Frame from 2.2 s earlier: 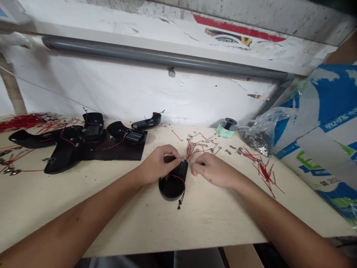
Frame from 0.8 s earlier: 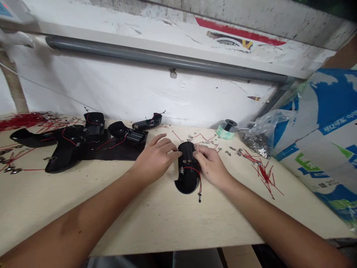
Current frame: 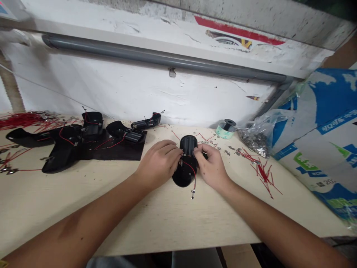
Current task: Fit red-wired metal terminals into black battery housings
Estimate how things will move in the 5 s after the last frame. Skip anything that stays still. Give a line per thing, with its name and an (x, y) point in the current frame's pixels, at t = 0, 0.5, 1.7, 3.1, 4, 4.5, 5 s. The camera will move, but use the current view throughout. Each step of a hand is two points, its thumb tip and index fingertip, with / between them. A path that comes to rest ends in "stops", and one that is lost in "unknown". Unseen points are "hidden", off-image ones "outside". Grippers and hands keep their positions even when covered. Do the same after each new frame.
black battery housing with red wire: (186, 161) (186, 162) (185, 169) (185, 171) (188, 160) (183, 153) (185, 155)
small green pressing tool: hidden hidden hidden hidden hidden (204, 158) (200, 148)
left hand: (179, 155)/(183, 155) (181, 155)/(185, 157) (180, 162)/(181, 163) (172, 168)/(179, 172) (182, 149)/(184, 151) stops
right hand: (195, 148)/(198, 159) (196, 148)/(198, 159) (192, 153)/(200, 163) (191, 155)/(199, 164) (195, 147)/(197, 156) (201, 148)/(203, 140) (192, 146)/(191, 143)

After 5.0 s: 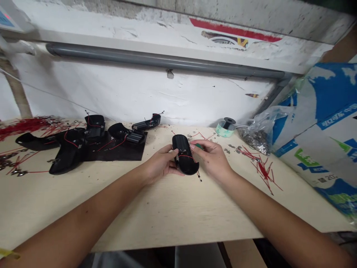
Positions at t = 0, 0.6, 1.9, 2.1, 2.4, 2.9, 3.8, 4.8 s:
black battery housing with red wire: (184, 154) (182, 154) (177, 155) (176, 154) (176, 154) (175, 152) (170, 145) (168, 147)
small green pressing tool: (199, 147) (191, 151) (191, 153) (194, 150) (196, 150) (196, 150) (199, 156) (204, 158)
left hand: (180, 150)/(184, 148) (180, 150)/(183, 148) (179, 147)/(182, 146) (177, 148)/(181, 147) (177, 149)/(181, 146) (176, 148)/(177, 141) (171, 140)/(170, 133) (168, 138)/(170, 136)
right hand: (191, 145)/(190, 142) (188, 147)/(185, 143) (189, 147)/(188, 146) (194, 143)/(192, 143) (195, 143)/(194, 143) (195, 143)/(194, 143) (187, 157)/(190, 165) (192, 161)/(191, 162)

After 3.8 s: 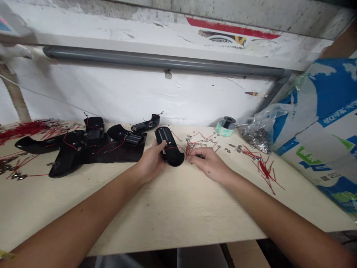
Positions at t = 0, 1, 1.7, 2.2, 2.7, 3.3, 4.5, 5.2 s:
black battery housing with red wire: (169, 146) (167, 148) (177, 161) (178, 164) (179, 164) (180, 168) (181, 170) (181, 172)
small green pressing tool: (199, 156) (204, 158) (207, 148) (195, 157) (192, 146) (187, 154) (186, 156) (190, 155)
red-wired metal terminal: hidden (190, 155) (196, 144) (182, 152) (180, 151) (180, 151) (181, 153) (182, 157)
left hand: (170, 140)/(169, 133) (167, 138)/(169, 136) (175, 153)/(172, 142) (181, 153)/(182, 154) (180, 152)/(181, 155) (180, 152)/(182, 156) (181, 155)/(182, 159) (183, 157)/(185, 161)
right hand: (186, 158)/(190, 165) (191, 161)/(191, 163) (202, 143)/(201, 144) (186, 153)/(184, 153) (188, 146)/(188, 144) (184, 149)/(186, 151) (182, 151)/(185, 157) (183, 153)/(186, 159)

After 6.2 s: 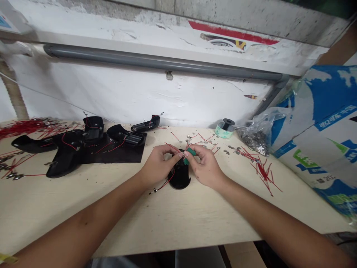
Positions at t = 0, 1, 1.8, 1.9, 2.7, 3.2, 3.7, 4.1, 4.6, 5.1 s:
black battery housing with red wire: (180, 172) (180, 168) (183, 164) (182, 164) (182, 163) (180, 162) (179, 164) (180, 159) (179, 159) (176, 156)
small green pressing tool: (189, 155) (194, 161) hidden hidden hidden hidden (198, 157) (198, 158) stops
red-wired metal terminal: (176, 150) (178, 157) (172, 154) (173, 155) (181, 157) (181, 157) (182, 158) (182, 155) (181, 154) (179, 152)
left hand: (183, 154)/(183, 157) (181, 157)/(180, 158) (178, 153)/(180, 162) (177, 153)/(180, 162) (180, 157)/(182, 158) (179, 157)/(182, 160) (179, 158)/(182, 163) (182, 158)/(180, 147) (181, 151)/(184, 149) (177, 150)/(177, 145)
right hand: (185, 152)/(186, 158) (185, 160)/(188, 168) (185, 156)/(187, 160) (185, 156)/(186, 160) (186, 155)/(191, 158) (184, 154)/(192, 158) (183, 155)/(189, 159) (185, 152)/(190, 154) (184, 152)/(187, 155) (194, 155)/(194, 153)

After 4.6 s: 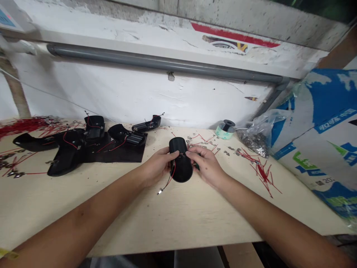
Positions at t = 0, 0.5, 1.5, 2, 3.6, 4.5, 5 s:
black battery housing with red wire: (180, 159) (177, 156) (179, 159) (179, 161) (198, 144) hidden hidden
small green pressing tool: (199, 160) (200, 161) (188, 161) (187, 164) hidden hidden hidden
left hand: (182, 151)/(185, 149) (178, 150)/(178, 146) (181, 153)/(180, 149) (183, 153)/(182, 149) (175, 147)/(171, 140) (167, 134)/(164, 123) (131, 149)/(134, 128)
right hand: (185, 152)/(188, 155) (194, 155)/(195, 153) (183, 155)/(185, 153) (182, 156)/(187, 158) (216, 147)/(223, 157) unknown

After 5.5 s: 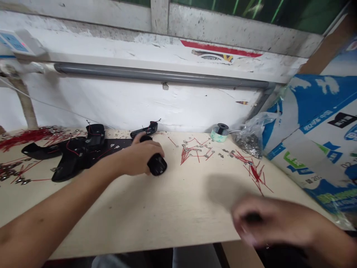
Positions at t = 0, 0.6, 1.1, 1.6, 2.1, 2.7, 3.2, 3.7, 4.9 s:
black battery housing with red wire: (153, 155) (164, 153) (169, 154) (170, 157) (170, 161) (170, 163) stops
left hand: (150, 169)/(163, 160) (164, 168)/(166, 153) (168, 167)/(168, 160) (161, 150)/(163, 146) (156, 145)/(159, 142) (160, 152)/(165, 153) (160, 159)/(163, 163) (161, 161)/(166, 163) (162, 158)/(166, 161)
right hand: (223, 214)/(226, 217) (174, 171)/(178, 149) (175, 168)/(180, 146) (174, 166)/(177, 154) (175, 171)/(178, 158) (175, 173)/(177, 158) stops

